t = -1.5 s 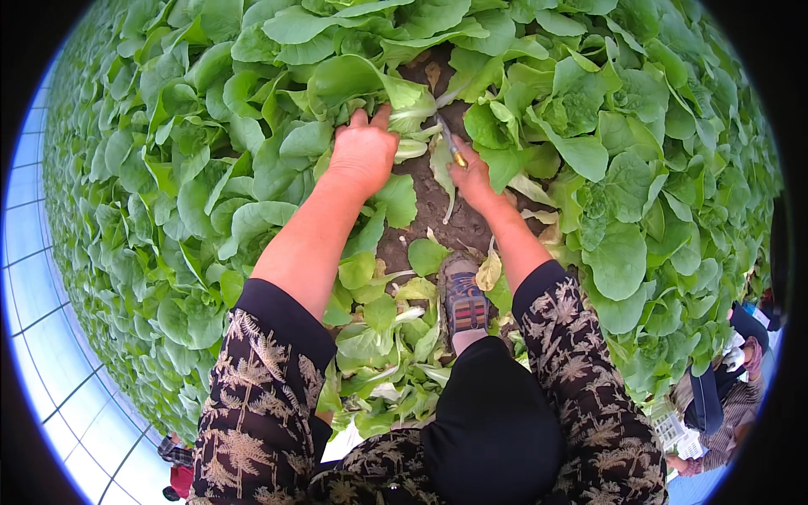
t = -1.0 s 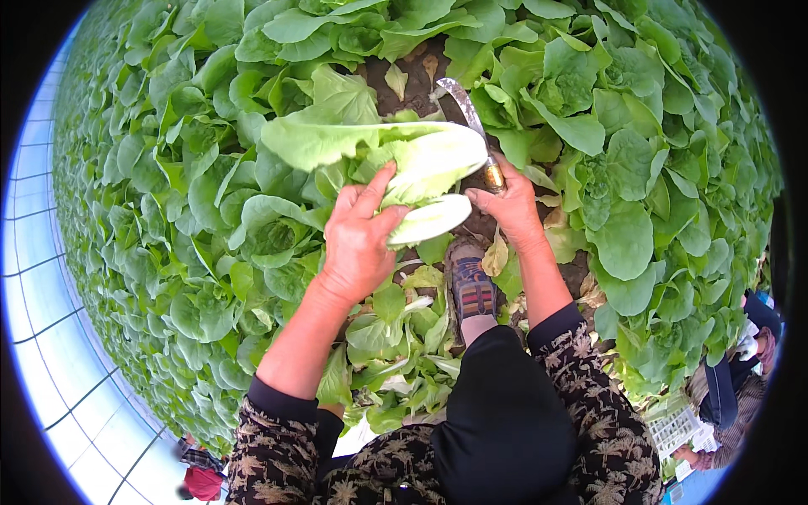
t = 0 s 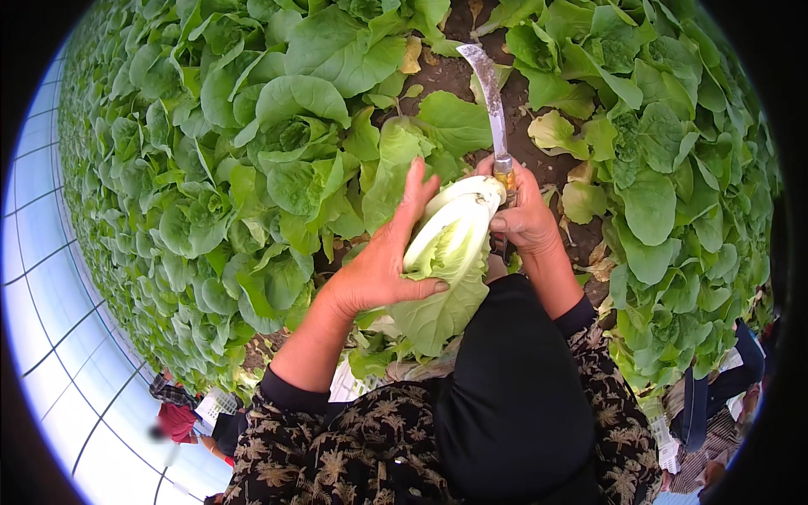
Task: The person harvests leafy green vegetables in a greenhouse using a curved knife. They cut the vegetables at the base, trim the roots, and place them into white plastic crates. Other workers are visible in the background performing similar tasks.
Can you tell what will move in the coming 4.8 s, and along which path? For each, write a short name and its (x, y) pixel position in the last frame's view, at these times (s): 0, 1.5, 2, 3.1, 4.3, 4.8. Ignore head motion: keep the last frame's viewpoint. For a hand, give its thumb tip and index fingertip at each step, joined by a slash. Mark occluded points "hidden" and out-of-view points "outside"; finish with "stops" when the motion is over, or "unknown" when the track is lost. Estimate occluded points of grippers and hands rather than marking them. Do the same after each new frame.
curved knife with yellow handle: (497, 126) (431, 136) (416, 140) (214, 184) (127, 466) (129, 448)
bunch of leafy greens: (448, 252) (361, 148) (357, 149) (266, 331) (292, 474) (283, 469)
left hand: (447, 287)/(424, 165) (345, 179)/(358, 156) (337, 170)/(356, 149) (306, 373)/(264, 318) (321, 458)/(235, 445) (305, 457)/(235, 461)
right hand: (489, 222)/(477, 171) (444, 171)/(438, 133) (422, 171)/(421, 139) (307, 232)/(263, 186) (215, 473)/(173, 457) (204, 454)/(169, 440)

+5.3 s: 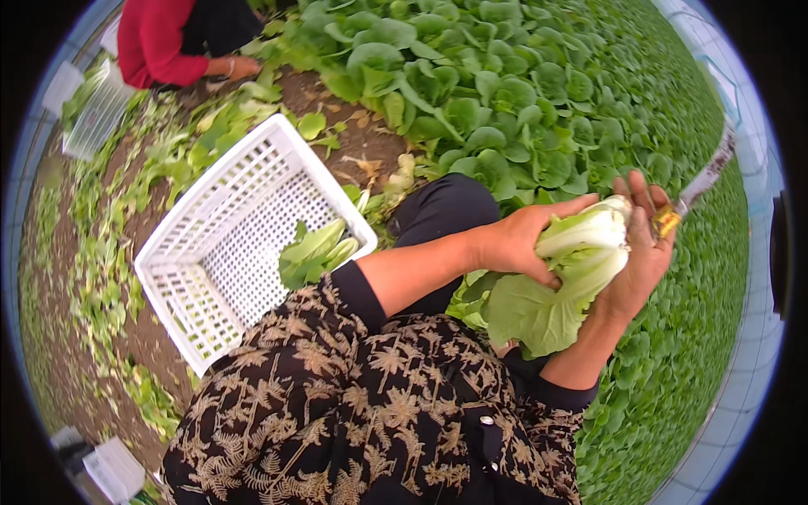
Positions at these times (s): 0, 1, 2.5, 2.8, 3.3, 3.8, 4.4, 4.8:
curved knife with yellow handle: (697, 188) (620, 267) (565, 323) (555, 329) (575, 319) (594, 310) (591, 300) (572, 299)
bunch of leafy greens: (562, 269) (314, 243) hidden hidden hidden hidden hidden hidden
left hand: (559, 292)/(593, 192) (320, 250)/(307, 215) (584, 318)/(586, 321) (590, 323)/(589, 323) (606, 281)/(615, 297) (598, 275)/(612, 282) stops
right hand: (637, 209)/(652, 188) (604, 304)/(612, 291) (551, 323)/(554, 327) (547, 320)/(552, 328) (564, 316)/(568, 323) (583, 308)/(595, 313) (579, 304)/(592, 302) (562, 302)/(574, 301)

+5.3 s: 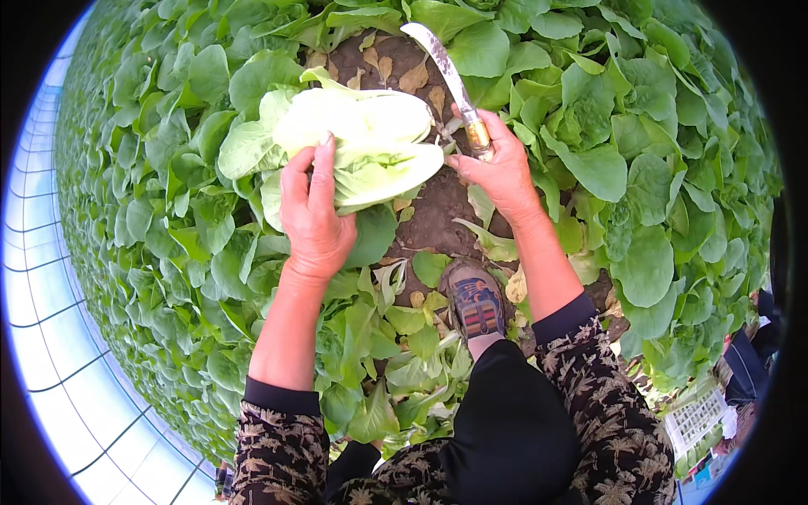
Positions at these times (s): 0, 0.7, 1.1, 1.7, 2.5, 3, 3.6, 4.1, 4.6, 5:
curved knife with yellow handle: (457, 91) (402, 224) (434, 191) (423, 229) (412, 259) (489, 166) (437, 195) (422, 158) (410, 159) (406, 158)
bunch of large leafy greens: (343, 149) (411, 350) (419, 355) (438, 369) (418, 333) (452, 361) (366, 201) (348, 221) stops
left hand: (338, 188)/(327, 135) (406, 373)/(379, 315) (416, 373)/(385, 325) (439, 400)/(417, 306) (422, 350)/(390, 292) (449, 379)/(456, 318) (366, 209)/(360, 174) (335, 230)/(339, 207) (341, 245)/(340, 196) (345, 241)/(339, 197)
right hand: (450, 161)/(459, 116) (465, 288)/(444, 235) (461, 260)/(461, 208) (470, 325)/(430, 271) (469, 268)/(457, 254) (481, 219)/(488, 204) (442, 222)/(439, 188) (434, 196)/(429, 155) (423, 196)/(416, 159) (423, 193)/(413, 158)

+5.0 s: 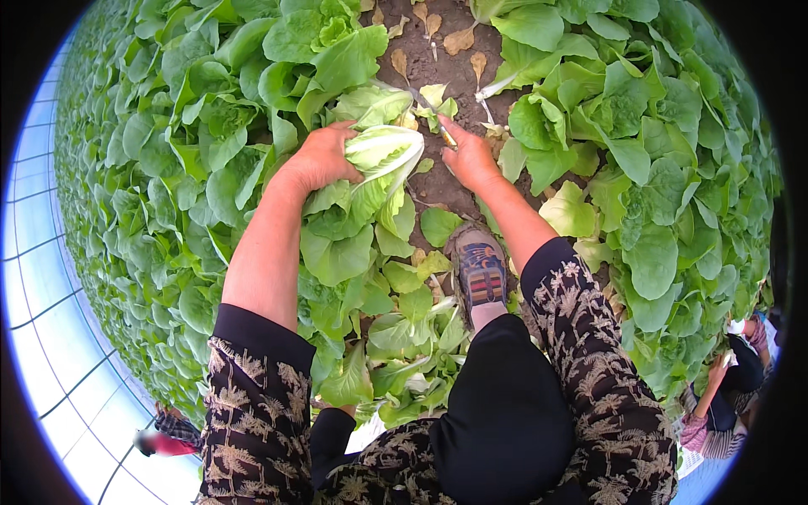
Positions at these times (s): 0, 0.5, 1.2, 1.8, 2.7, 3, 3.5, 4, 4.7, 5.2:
curved knife with yellow handle: (433, 115) (465, 127) (455, 92) (110, 409) outside (183, 478) (217, 383) (220, 383) (441, 220) (389, 181)
bunch of large leafy greens: (366, 167) (364, 169) (354, 311) (328, 469) outside outside (366, 441) (383, 420) hidden hidden
left hand: (357, 182)/(359, 138) (363, 218)/(365, 173) (352, 366)/(339, 328) (355, 484)/(299, 444) outside outside (372, 439)/(345, 443) (386, 413)/(368, 412) (298, 490)/(298, 490) (422, 276)/(424, 267)
right hand: (443, 153)/(440, 116) (455, 173)/(469, 141) (472, 197)/(465, 152) (270, 468)/(182, 371) outside (216, 478)/(210, 462) (258, 395)/(252, 374) (270, 412)/(257, 379) (469, 261)/(462, 219) (415, 218)/(401, 190)

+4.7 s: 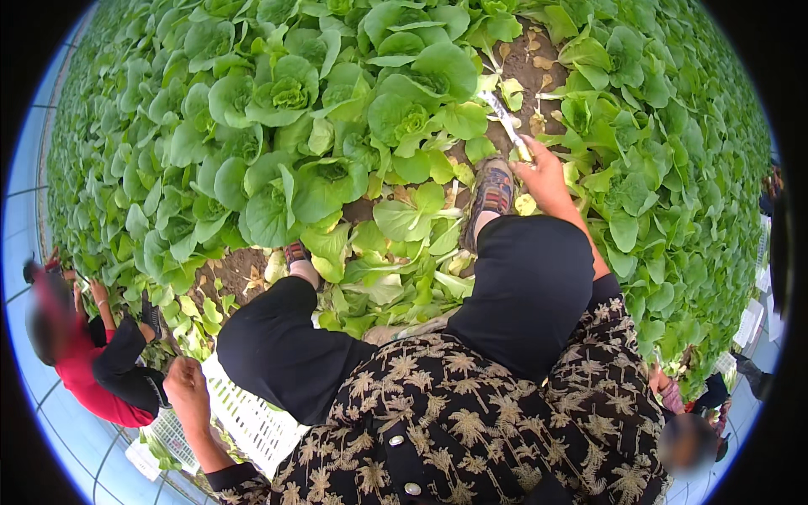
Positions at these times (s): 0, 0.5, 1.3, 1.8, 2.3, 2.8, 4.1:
curved knife with yellow handle: (508, 126) (464, 104) (493, 107) (445, 131) (438, 129) (430, 126) hidden
bunch of small leafy greens: (401, 117) (401, 117) (379, 111) (381, 138) (377, 148) (374, 150) (369, 146)
left hand: (196, 368)/(197, 367) (497, 138)/(502, 132) (405, 113)/(404, 102) (400, 133)/(395, 110) (391, 136)/(386, 114) (390, 137)/(386, 113) (391, 142)/(406, 111)
right hand: (512, 161)/(519, 134) (467, 136)/(469, 113) (488, 128)/(497, 103) (450, 162)/(451, 134) (451, 156)/(443, 128) (449, 159)/(434, 135) (453, 180)/(439, 156)

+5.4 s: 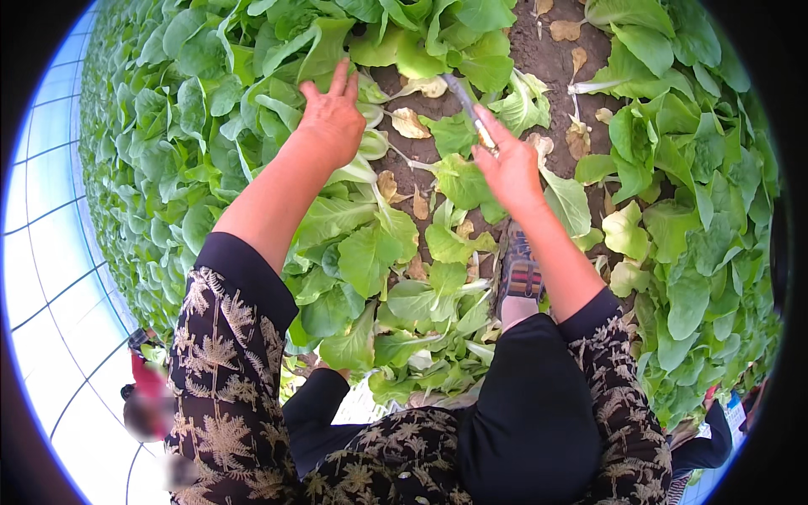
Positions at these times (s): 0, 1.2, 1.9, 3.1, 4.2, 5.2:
curved knife with yellow handle: (470, 109) (397, 104) (397, 122) (386, 121) (254, 373) (197, 456)
bunch of small leafy greens: (338, 133) (339, 135) (340, 143) (337, 217) (252, 409) (292, 454)
left hand: (341, 134)/(344, 127) (332, 127)/(346, 95) (330, 140)/(343, 111) (318, 252)/(338, 193) (284, 409)/(218, 424) (316, 445)/(282, 473)
right hand: (476, 148)/(477, 106) (418, 132)/(403, 103) (428, 151)/(406, 124) (428, 187)/(419, 136) (378, 401)/(302, 418) (255, 469)/(230, 484)

